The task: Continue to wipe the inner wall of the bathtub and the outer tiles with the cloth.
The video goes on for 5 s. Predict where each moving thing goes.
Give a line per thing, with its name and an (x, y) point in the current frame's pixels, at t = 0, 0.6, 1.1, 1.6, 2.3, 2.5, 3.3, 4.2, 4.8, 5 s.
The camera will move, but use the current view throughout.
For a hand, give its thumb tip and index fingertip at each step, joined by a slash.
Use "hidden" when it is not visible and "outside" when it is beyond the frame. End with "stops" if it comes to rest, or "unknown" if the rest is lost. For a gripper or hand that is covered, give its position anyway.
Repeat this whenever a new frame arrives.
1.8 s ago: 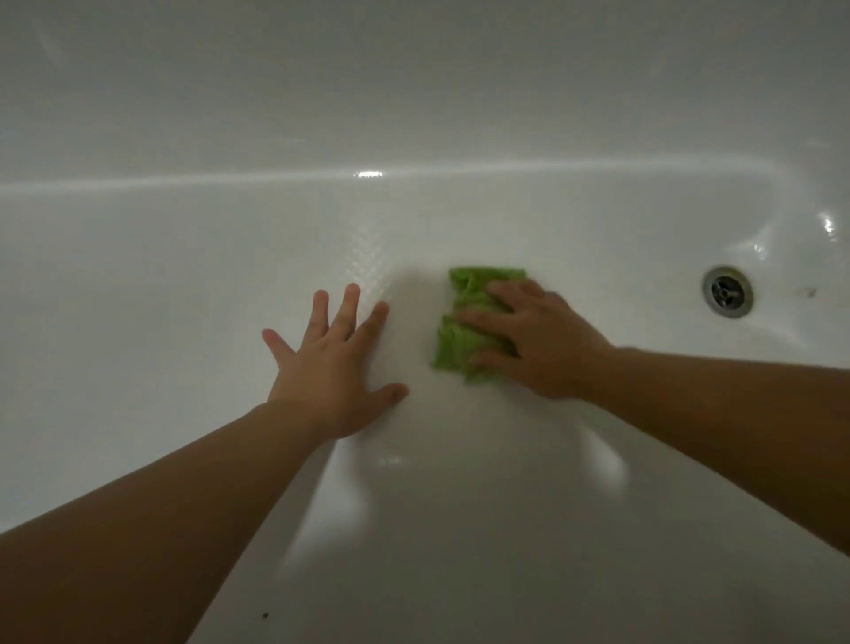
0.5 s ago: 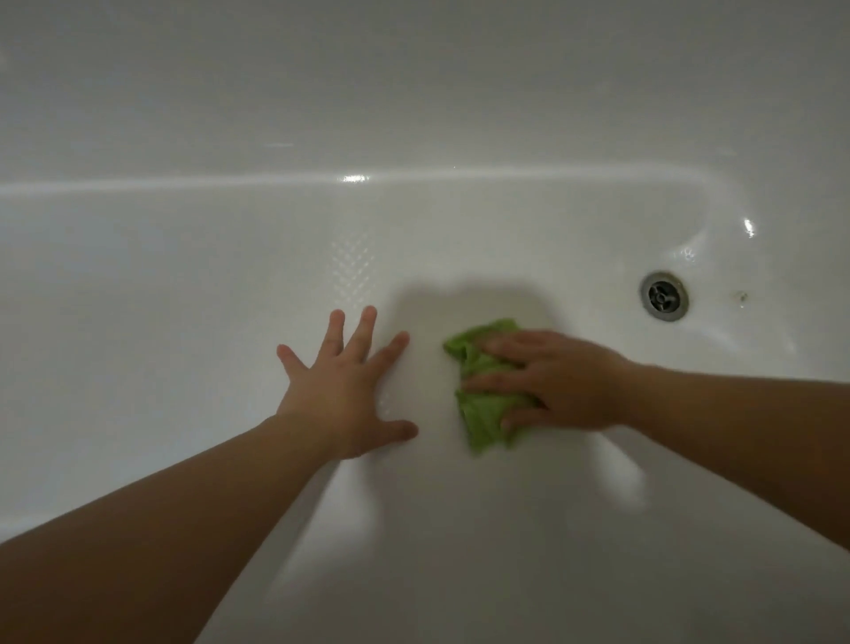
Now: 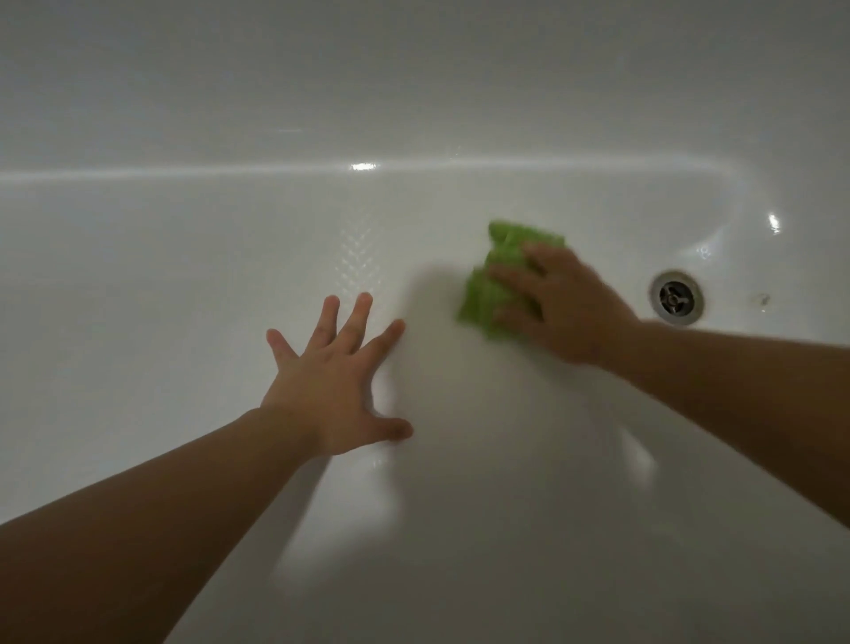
green cleaning cloth: (510, 276) (535, 216) (488, 153) (545, 240) (571, 224) (533, 389) (597, 323) (668, 205) (725, 261) (785, 280)
left hand: (416, 424)/(396, 313) (446, 431)/(412, 298) (463, 404)/(428, 272) (471, 401)/(430, 271) (477, 393)/(431, 272) (463, 392)/(439, 304) (536, 404)/(504, 292) (569, 374)/(534, 266) stops
right hand: (494, 312)/(489, 271) (515, 247)/(517, 207) (477, 188)/(480, 141) (531, 270)/(527, 228) (547, 253)/(555, 210) (529, 425)/(502, 375) (590, 353)/(576, 309) (650, 238)/(651, 195) (716, 293)/(706, 259) (760, 306)/(763, 269)

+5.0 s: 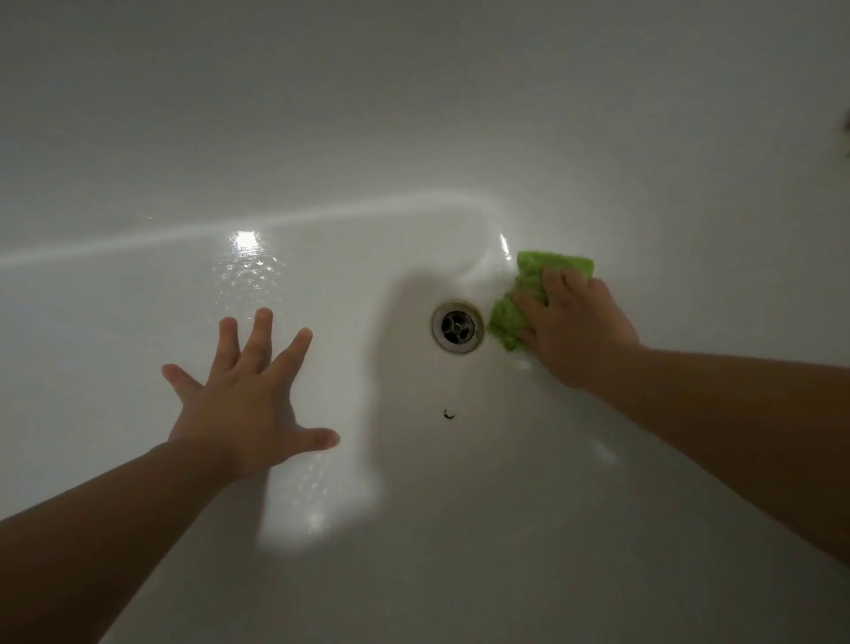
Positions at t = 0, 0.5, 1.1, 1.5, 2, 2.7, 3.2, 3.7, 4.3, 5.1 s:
green cleaning cloth: (535, 297) (517, 421) (408, 438) (394, 415) (434, 353) (522, 374) (366, 414) (455, 346) (439, 542) hidden
left hand: (343, 435)/(300, 324) (338, 438)/(301, 328) (342, 435)/(302, 329) (341, 445)/(296, 327) (342, 451)/(292, 324) (336, 455)/(290, 330) (288, 499)/(259, 357) (298, 496)/(264, 359) outside unknown
right hand: (520, 324)/(520, 289) (508, 450)/(493, 400) (407, 475)/(393, 425) (391, 444)/(384, 398) (419, 369)/(438, 336) (504, 400)/(506, 355) (356, 451)/(351, 393) (454, 355)/(460, 321) (414, 538)/(434, 448) unknown

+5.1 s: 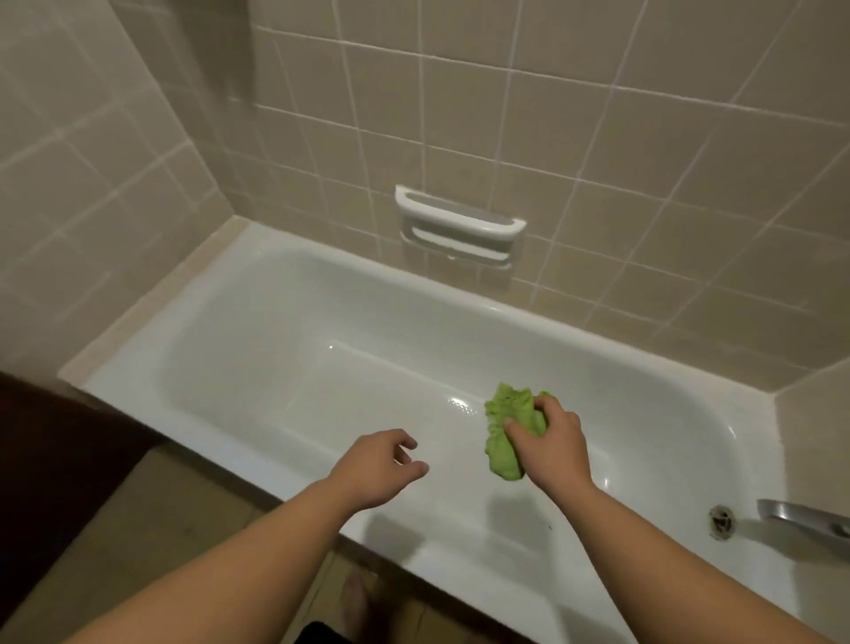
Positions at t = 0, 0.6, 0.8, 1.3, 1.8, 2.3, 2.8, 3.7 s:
green cleaning cloth: (511, 429) (165, 378) (11, 387) outside outside outside (42, 447) (102, 412)
left hand: (427, 464)/(416, 447) (174, 407)/(173, 380) outside/(16, 391) outside outside outside (54, 450)/(33, 440) (98, 408)/(90, 412)
right hand: (508, 421)/(520, 405) (189, 372)/(176, 355) (36, 374)/(51, 351) outside outside outside (117, 432)/(145, 405) (133, 426)/(157, 390)

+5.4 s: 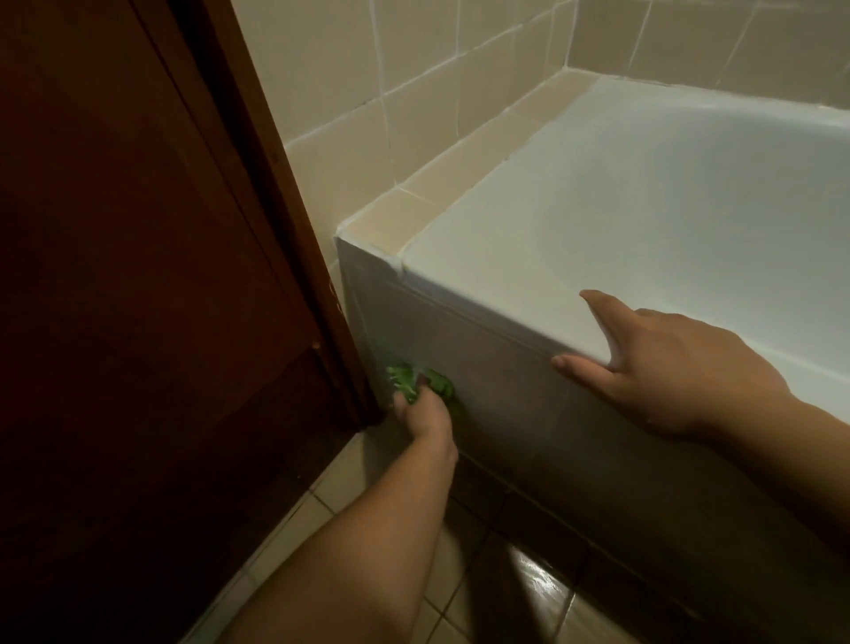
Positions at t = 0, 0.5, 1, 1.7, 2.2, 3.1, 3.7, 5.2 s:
green cleaning cloth: (420, 385) (415, 388) (442, 418) (481, 459) (469, 428) (513, 382) (508, 342) (590, 467)
right hand: (558, 354)/(579, 288) (556, 357)/(577, 301) (552, 356)/(574, 292) (559, 359)/(611, 334) (579, 376)/(619, 333) (698, 453)/(713, 343) (784, 508)/(798, 382) (778, 494)/(839, 434)

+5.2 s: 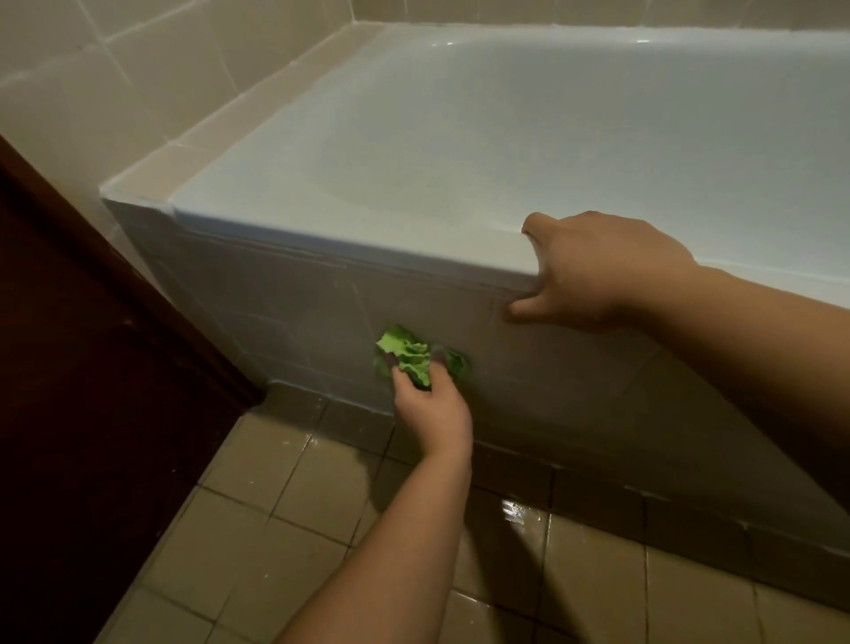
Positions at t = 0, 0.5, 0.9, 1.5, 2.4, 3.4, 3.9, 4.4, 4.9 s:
green cleaning cloth: (418, 359) (425, 397) (427, 415) (449, 420) (473, 426) (532, 431) (559, 399) (559, 348) (545, 329)
left hand: (433, 356)/(397, 358) (433, 389)/(407, 400) (433, 412)/(426, 411) (433, 421)/(416, 434) (485, 424)/(448, 423) (544, 423)/(521, 424) (571, 395)/(519, 390) (596, 344)/(522, 333) (584, 311)/(505, 307)
right hand: (502, 308)/(539, 253) (495, 305)/(531, 245) (491, 300)/(521, 237) (485, 300)/(508, 242) (600, 336)/(654, 273) (598, 335)/(648, 266) (674, 349)/(738, 290) (724, 361)/(770, 291) (729, 365)/(779, 291)

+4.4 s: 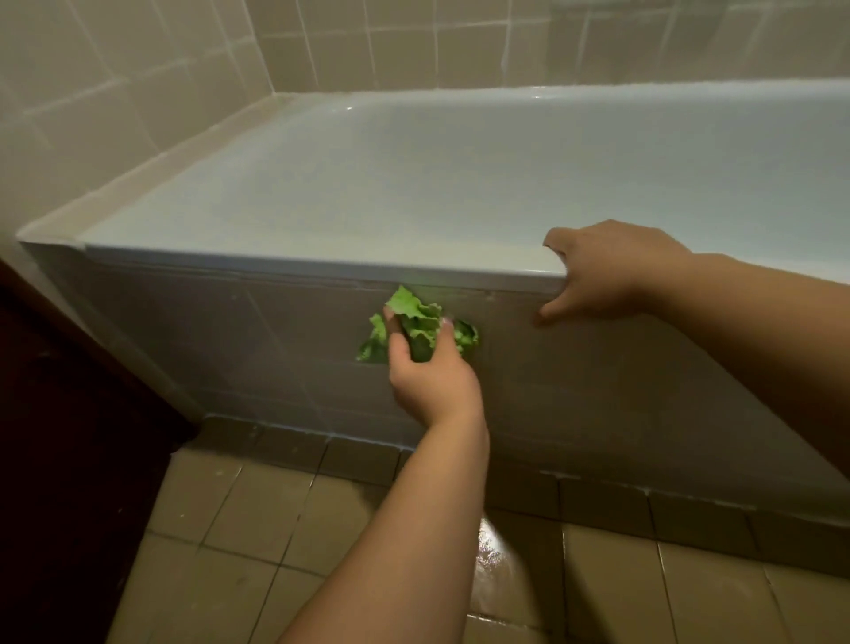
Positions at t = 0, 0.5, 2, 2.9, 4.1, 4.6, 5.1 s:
green cleaning cloth: (418, 328) (399, 310) (477, 250) (570, 339) (543, 402) (528, 413) (534, 443)
left hand: (443, 319)/(391, 320) (422, 291)/(368, 297) (432, 228)/(410, 255) (513, 245)/(515, 250) (544, 248)/(546, 249) stops
right hand: (530, 317)/(559, 263) (539, 322)/(569, 263) (461, 254)/(467, 210) (539, 319)/(614, 330) (533, 393)/(584, 413) (521, 402)/(566, 422) (534, 441)/(556, 456)

